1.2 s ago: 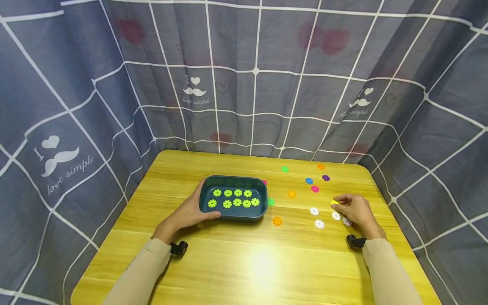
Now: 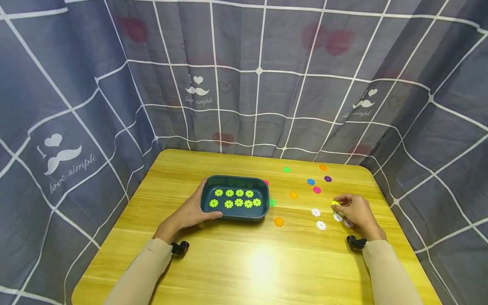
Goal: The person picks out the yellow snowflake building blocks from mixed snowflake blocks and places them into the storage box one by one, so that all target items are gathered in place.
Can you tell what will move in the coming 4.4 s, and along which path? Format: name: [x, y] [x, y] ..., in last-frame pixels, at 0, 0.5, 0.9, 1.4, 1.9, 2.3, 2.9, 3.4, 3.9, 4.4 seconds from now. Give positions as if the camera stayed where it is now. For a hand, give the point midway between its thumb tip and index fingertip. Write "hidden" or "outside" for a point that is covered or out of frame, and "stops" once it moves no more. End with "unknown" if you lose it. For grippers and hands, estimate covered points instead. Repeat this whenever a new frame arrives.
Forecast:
yellow snowflake block: [335, 203] [331, 200] [328, 199] [322, 198] [316, 197] [311, 196] [306, 197] [299, 199] [292, 200] [285, 201]
right hand: [333, 206] [330, 203] [326, 202] [320, 201] [313, 199] [309, 198] [304, 200] [297, 201] [289, 202] [282, 204]

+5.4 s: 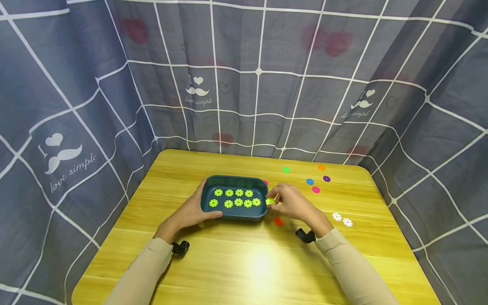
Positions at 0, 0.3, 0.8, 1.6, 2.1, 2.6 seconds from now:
yellow snowflake block: [270, 201] [266, 202] [262, 202] [258, 204] [257, 212] [257, 212]
right hand: [266, 205] [262, 206] [257, 206] stops

